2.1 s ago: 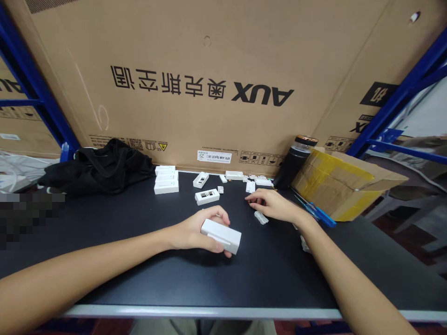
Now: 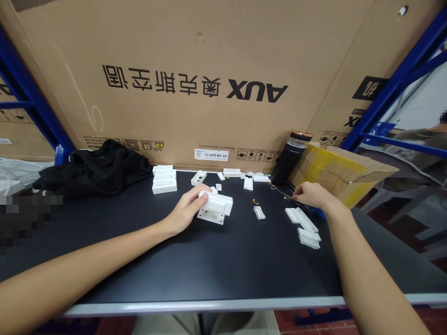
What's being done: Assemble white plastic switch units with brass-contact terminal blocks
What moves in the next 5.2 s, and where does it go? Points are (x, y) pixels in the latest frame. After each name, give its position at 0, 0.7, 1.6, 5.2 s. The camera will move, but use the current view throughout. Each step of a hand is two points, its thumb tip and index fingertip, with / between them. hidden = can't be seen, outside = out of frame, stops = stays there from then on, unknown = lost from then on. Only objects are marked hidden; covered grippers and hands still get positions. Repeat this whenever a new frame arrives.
white plastic switch unit: (217, 203) (229, 241) (237, 230) (233, 235)
blue metal tweezers: (285, 195) (290, 199) (256, 209) hidden
left hand: (208, 193)/(212, 200) (227, 249)/(217, 238) (240, 213)/(232, 219) unknown
right hand: (296, 198)/(295, 200) (307, 206)/(303, 204) (240, 220)/(236, 215) (227, 239)/(230, 244)

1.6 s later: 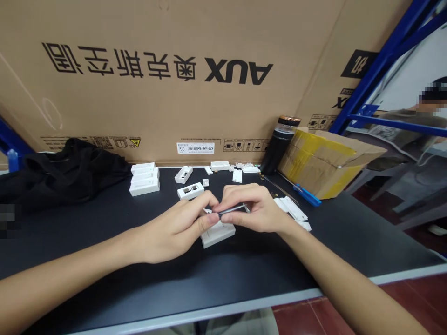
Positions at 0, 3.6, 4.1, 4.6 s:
right hand: (221, 221)/(216, 215) (208, 243)/(214, 246) (209, 243)/(214, 246) (218, 205)/(220, 212)

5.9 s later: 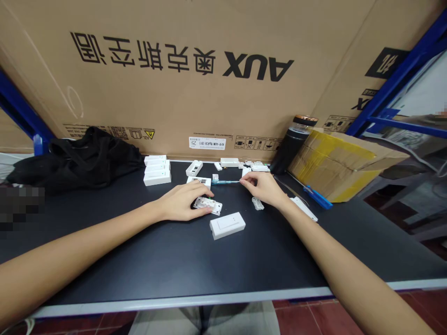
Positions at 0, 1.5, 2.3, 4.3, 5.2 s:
white base plate with holes: (208, 206) (198, 215) (188, 208) stops
tiny green plastic insert: hidden (213, 204) (231, 197) (233, 215) hidden
left hand: (211, 210)/(213, 197) (199, 215)/(200, 204) (219, 246)/(228, 234) (228, 241)/(235, 222) (227, 244)/(237, 220)
right hand: (242, 181)/(241, 185) (217, 204)/(206, 209) (238, 200)/(230, 198) (243, 209)/(235, 210) (242, 201)/(239, 202)

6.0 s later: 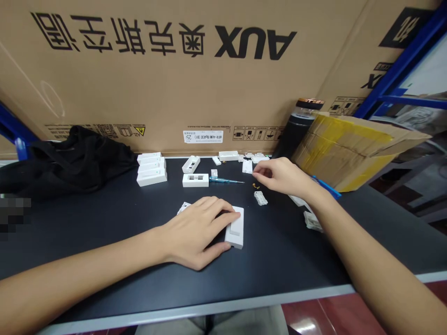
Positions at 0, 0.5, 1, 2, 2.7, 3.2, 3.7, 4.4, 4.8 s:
white plastic switch unit: (235, 227) (231, 231) (224, 214) (245, 177) (233, 189) (234, 192) (228, 204) (224, 201) (223, 204)
white base plate with holes: (184, 208) (184, 208) (184, 208) (203, 208) (206, 221) (221, 213) (214, 209) (214, 209) hidden
left hand: (228, 248)/(241, 219) (235, 258)/(234, 223) (227, 240)/(218, 205) (210, 221)/(211, 195) (196, 214)/(222, 213) (217, 221)/(216, 209) (218, 226)/(214, 209) (215, 219)/(215, 199) (214, 218)/(207, 196)
right hand: (257, 176)/(256, 178) (267, 176)/(267, 179) (241, 203)/(222, 191) (229, 192)/(239, 177) (230, 199)/(235, 188) (232, 209)/(237, 195) (227, 216)/(232, 204) (224, 214)/(236, 204) (221, 217)/(235, 206)

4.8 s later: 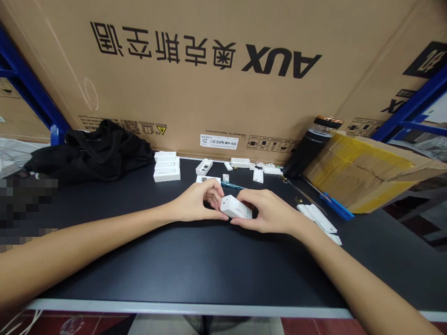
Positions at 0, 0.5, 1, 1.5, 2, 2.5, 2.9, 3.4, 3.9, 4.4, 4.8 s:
white plastic switch unit: (236, 208) (235, 207) (235, 205) (234, 205) (235, 203) (234, 202) (234, 202) (234, 200) (233, 202) (235, 195) (235, 197)
left hand: (227, 221)/(221, 199) (229, 217)/(232, 201) (229, 215)/(234, 205) (230, 209)/(231, 202) (228, 209)/(225, 200) (226, 209)/(230, 196) (225, 209)/(231, 193) (225, 207)/(233, 190) (227, 204)/(229, 193) (223, 197)/(224, 188) (224, 202)/(228, 190)
right hand: (233, 222)/(247, 213) (231, 218)/(240, 213) (228, 214)/(241, 210) (227, 211)/(236, 209) (228, 207)/(237, 207) (228, 210)/(240, 208) (227, 211)/(241, 207) (229, 208)/(239, 202) (228, 211)/(236, 200) (243, 189)/(255, 200) (243, 191)/(254, 203)

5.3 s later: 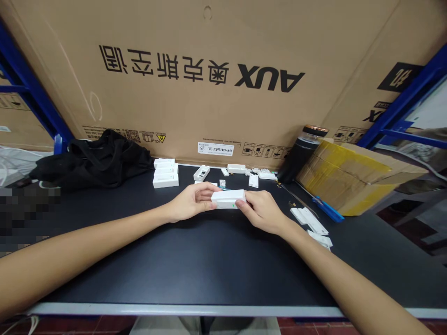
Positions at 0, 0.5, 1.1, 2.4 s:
white plastic switch unit: (228, 199) (179, 203) (175, 195) (168, 190)
tiny green plastic insert: (207, 206) (181, 208) hidden hidden
white switch housing with open slots: (206, 184) (206, 184) (206, 184) (221, 190)
left hand: (220, 208)/(222, 195) (190, 187)/(189, 194) (187, 202)/(186, 197) (223, 192)/(219, 186)
right hand: (235, 200)/(242, 209) (248, 188)/(257, 196) (258, 187)/(258, 189) (251, 194)/(250, 197)

